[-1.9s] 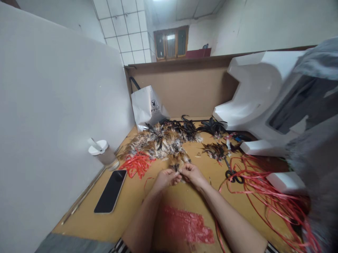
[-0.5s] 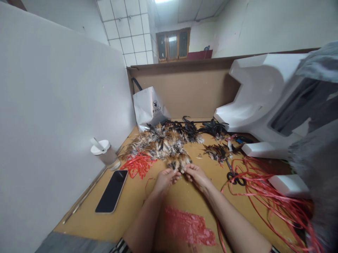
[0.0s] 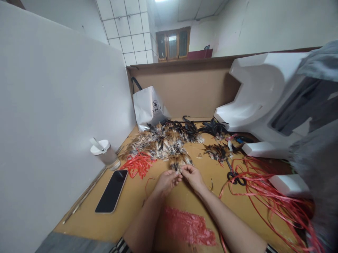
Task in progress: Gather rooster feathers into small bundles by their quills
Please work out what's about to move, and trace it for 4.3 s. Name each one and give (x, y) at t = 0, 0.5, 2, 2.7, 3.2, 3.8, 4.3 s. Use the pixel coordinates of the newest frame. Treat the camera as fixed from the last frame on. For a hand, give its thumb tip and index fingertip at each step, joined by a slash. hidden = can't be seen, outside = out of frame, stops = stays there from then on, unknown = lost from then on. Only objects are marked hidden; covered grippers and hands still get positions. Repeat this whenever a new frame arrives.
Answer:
small bundle of brown rooster feathers: (175, 164) (175, 165) (174, 164) (175, 164) (176, 165) (177, 165) (169, 160)
left hand: (179, 172)/(180, 174) (177, 171)/(177, 174) (176, 171)/(177, 171) (177, 172)/(179, 169) (177, 172)/(180, 173) (179, 173)/(180, 177) (172, 166)/(172, 168)
right hand: (181, 169)/(181, 171) (181, 169)/(181, 171) (183, 168)/(183, 170) (182, 171)/(180, 170) (182, 169)/(185, 172) (181, 169)/(184, 172) (180, 176)/(181, 179)

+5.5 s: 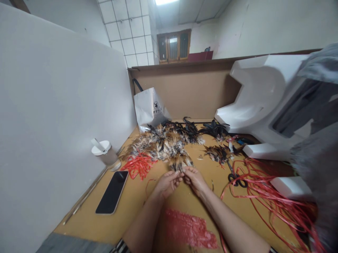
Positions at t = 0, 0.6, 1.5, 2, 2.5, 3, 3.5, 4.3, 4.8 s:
left hand: (179, 173)/(180, 172) (179, 173)/(180, 174) (179, 173)/(181, 173) (180, 174)/(181, 173) (180, 175)/(181, 177) (180, 174)/(180, 177) (179, 174)/(181, 178) (184, 180)/(187, 185) (184, 179)/(187, 182)
right hand: (183, 169)/(183, 171) (183, 170)/(181, 173) (183, 169)/(183, 170) (181, 170)/(182, 172) (181, 171)/(181, 173) (181, 171)/(182, 174) (181, 171)/(183, 175) (182, 175)/(186, 179) (184, 175)/(188, 178)

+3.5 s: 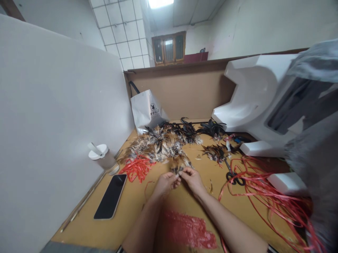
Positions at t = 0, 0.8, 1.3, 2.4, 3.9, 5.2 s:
small bundle of brown rooster feathers: (176, 167) (180, 169) (180, 168) (173, 167) (162, 160) (175, 167)
left hand: (178, 175)/(179, 179) (183, 181)/(185, 186) (182, 180)/(186, 183) (176, 174)/(179, 175) (163, 166)/(164, 165) (178, 175)/(181, 174)
right hand: (179, 172)/(181, 175) (180, 176)/(184, 180) (182, 176)/(186, 179) (178, 179)/(179, 172) (184, 176)/(183, 181) (182, 169)/(183, 171)

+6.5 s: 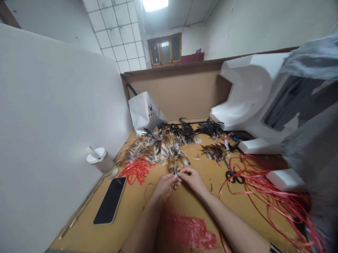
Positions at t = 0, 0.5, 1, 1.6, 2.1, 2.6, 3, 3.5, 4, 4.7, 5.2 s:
small bundle of brown rooster feathers: (174, 168) (176, 168) (163, 162) (164, 163) (165, 164) (168, 164) (173, 167) (175, 168) (175, 168) (173, 167) (175, 168)
left hand: (177, 175)/(179, 178) (179, 177)/(180, 182) (165, 167)/(166, 167) (167, 168)/(168, 168) (168, 169)/(169, 169) (170, 169)/(170, 169) (177, 175)/(179, 175) (179, 176)/(180, 178) (178, 176)/(180, 178) (176, 174)/(177, 178) (178, 176)/(180, 180)
right hand: (179, 173)/(180, 175) (179, 173)/(182, 177) (182, 173)/(181, 175) (185, 178)/(185, 182) (187, 178)/(186, 180) (187, 167)/(189, 169) (185, 167)/(186, 170) (181, 169)/(183, 172) unknown

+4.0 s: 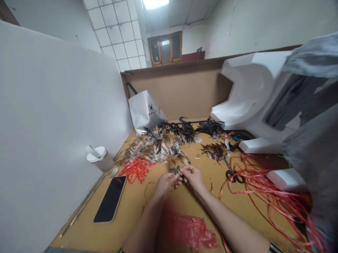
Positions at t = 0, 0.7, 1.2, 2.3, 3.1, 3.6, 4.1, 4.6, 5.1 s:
small bundle of brown rooster feathers: (175, 167) (173, 166) (175, 168) (164, 162) (173, 167) (174, 167) (174, 167) (173, 166) (170, 165)
left hand: (178, 175)/(180, 177) (176, 173)/(177, 177) (178, 176)/(180, 179) (166, 168)/(167, 168) (177, 174)/(179, 175) (179, 175)/(180, 179) (179, 176)/(182, 179) (176, 173)/(179, 176) (173, 171)/(175, 170)

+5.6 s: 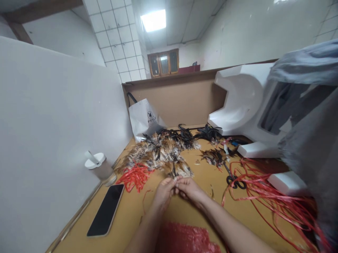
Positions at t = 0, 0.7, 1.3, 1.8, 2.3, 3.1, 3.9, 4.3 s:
small bundle of brown rooster feathers: (173, 171) (176, 174) (177, 173) (177, 172) (178, 173) (164, 167) (167, 170) (166, 169)
left hand: (176, 179)/(180, 182) (181, 182)/(182, 189) (182, 185)/(185, 188) (181, 186)/(183, 190) (181, 186)/(182, 190) (167, 174)/(170, 173) (171, 176)/(174, 175) (169, 175)/(172, 174)
right hand: (175, 183)/(177, 192) (177, 183)/(183, 185) (177, 181)/(179, 182) (178, 183)/(178, 183) (177, 182)/(176, 180) (184, 173)/(182, 172) (185, 164)/(185, 164) (179, 174)/(179, 174)

